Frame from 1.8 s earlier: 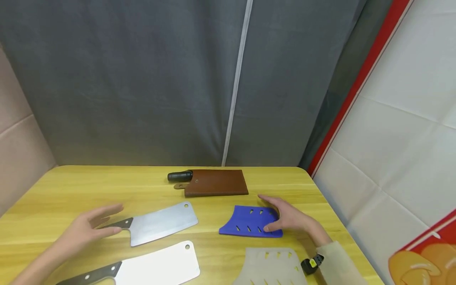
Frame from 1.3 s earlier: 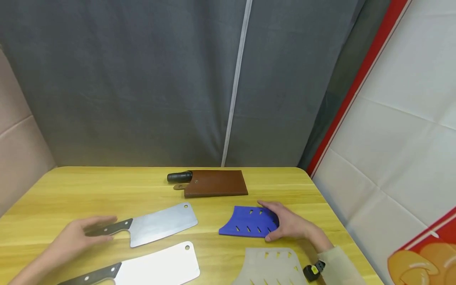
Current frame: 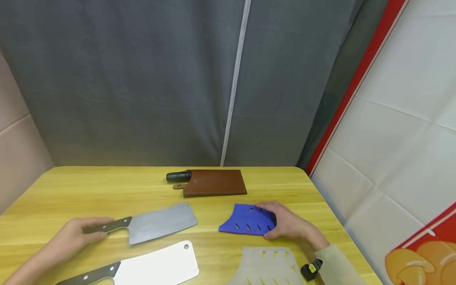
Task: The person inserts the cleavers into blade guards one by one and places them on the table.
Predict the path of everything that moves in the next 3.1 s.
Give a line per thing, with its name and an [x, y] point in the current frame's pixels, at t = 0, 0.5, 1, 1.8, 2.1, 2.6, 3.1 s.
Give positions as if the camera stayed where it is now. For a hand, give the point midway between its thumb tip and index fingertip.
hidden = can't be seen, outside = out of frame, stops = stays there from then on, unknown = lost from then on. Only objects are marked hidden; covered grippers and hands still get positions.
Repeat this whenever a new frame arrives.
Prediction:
steel cleaver with black handle: [145, 226] [156, 216] [168, 209] [172, 203] stops
blue blade guard: [252, 220] [250, 218] [244, 215] stops
left hand: [108, 230] [117, 220] [129, 212] [135, 207] stops
right hand: [259, 223] [257, 219] [253, 217] [250, 216] unknown

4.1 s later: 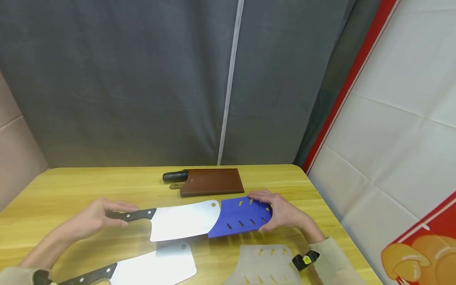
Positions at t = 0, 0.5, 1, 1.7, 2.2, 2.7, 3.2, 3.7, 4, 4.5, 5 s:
steel cleaver with black handle: [170, 220] [169, 218] [171, 221] [178, 216] [183, 214] [193, 212] [192, 213] [192, 212] [191, 213] stops
blue blade guard: [242, 216] [241, 213] [240, 218] [239, 215] [237, 213] [232, 212] [230, 213] stops
left hand: [131, 219] [130, 215] [132, 217] [140, 212] [146, 210] [157, 209] [155, 210] [155, 210] [155, 212] stops
right hand: [253, 215] [252, 213] [252, 216] [251, 213] [248, 213] [243, 211] [242, 212] [242, 212] [242, 213] stops

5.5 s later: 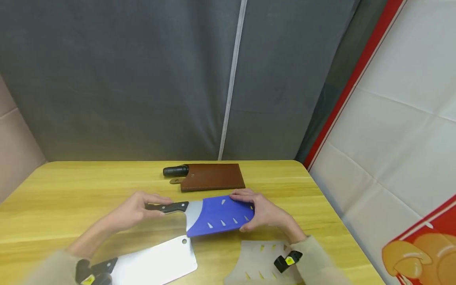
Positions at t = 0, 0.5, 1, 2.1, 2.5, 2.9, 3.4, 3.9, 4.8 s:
large shiny cleaver with black handle: [135, 265] [135, 265] [135, 265] [135, 265] [135, 265] [135, 265] [135, 265] [136, 264] [149, 238]
translucent white blade guard: [264, 263] [264, 263] [264, 263] [264, 263] [264, 263] [264, 263] [264, 263] [263, 261] [253, 241]
left hand: [165, 210] [173, 208] [174, 207] [172, 204] [151, 213] [132, 252] [110, 266] [110, 267] [123, 240]
right hand: [236, 213] [233, 212] [229, 213] [230, 212] [240, 212] [263, 242] [270, 258] [270, 262] [261, 241]

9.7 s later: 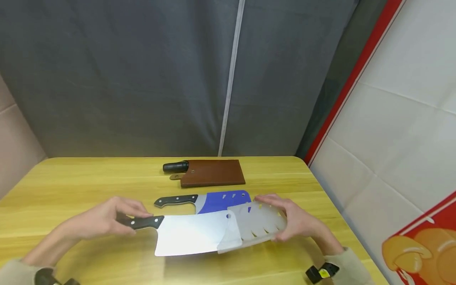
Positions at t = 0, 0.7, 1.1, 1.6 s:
large shiny cleaver with black handle: [180, 230] [193, 228] [201, 223] [212, 224]
translucent white blade guard: [253, 225] [233, 231] [228, 227] [228, 227]
left hand: [141, 228] [155, 223] [166, 220] [179, 221]
right hand: [264, 218] [247, 227] [240, 224] [239, 226]

